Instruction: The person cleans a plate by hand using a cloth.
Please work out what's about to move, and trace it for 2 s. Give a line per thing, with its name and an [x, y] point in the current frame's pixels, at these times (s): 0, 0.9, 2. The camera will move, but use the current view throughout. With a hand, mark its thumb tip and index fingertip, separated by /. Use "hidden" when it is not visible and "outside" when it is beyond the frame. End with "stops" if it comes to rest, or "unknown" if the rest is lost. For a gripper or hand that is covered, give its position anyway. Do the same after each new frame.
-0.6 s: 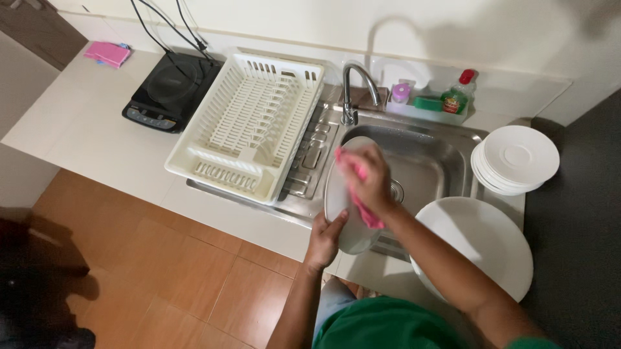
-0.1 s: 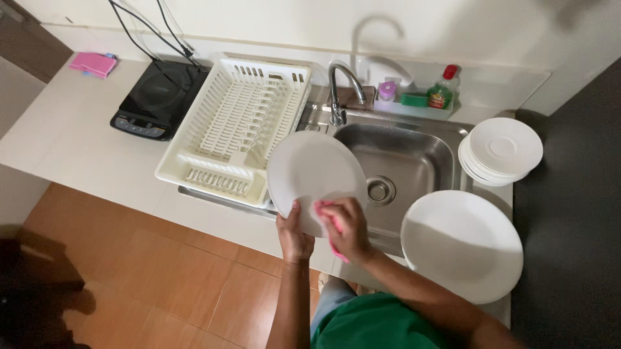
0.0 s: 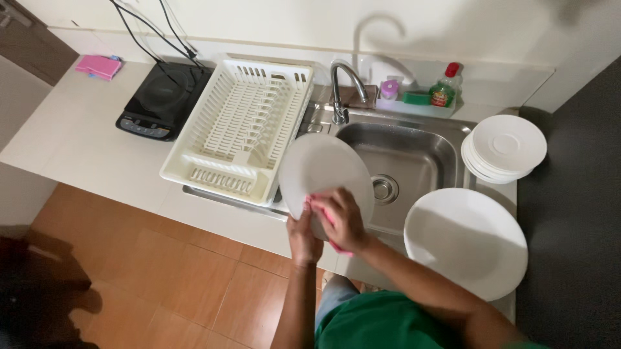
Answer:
large white plate: [326, 185] [276, 163] [414, 265]
pink cloth: [327, 222] [325, 241] [336, 251]
left hand: [307, 203]/[312, 202] [252, 188]/[255, 181] [347, 235]/[392, 247]
right hand: [310, 213]/[310, 210] [309, 220]/[317, 212] [454, 303]/[470, 281]

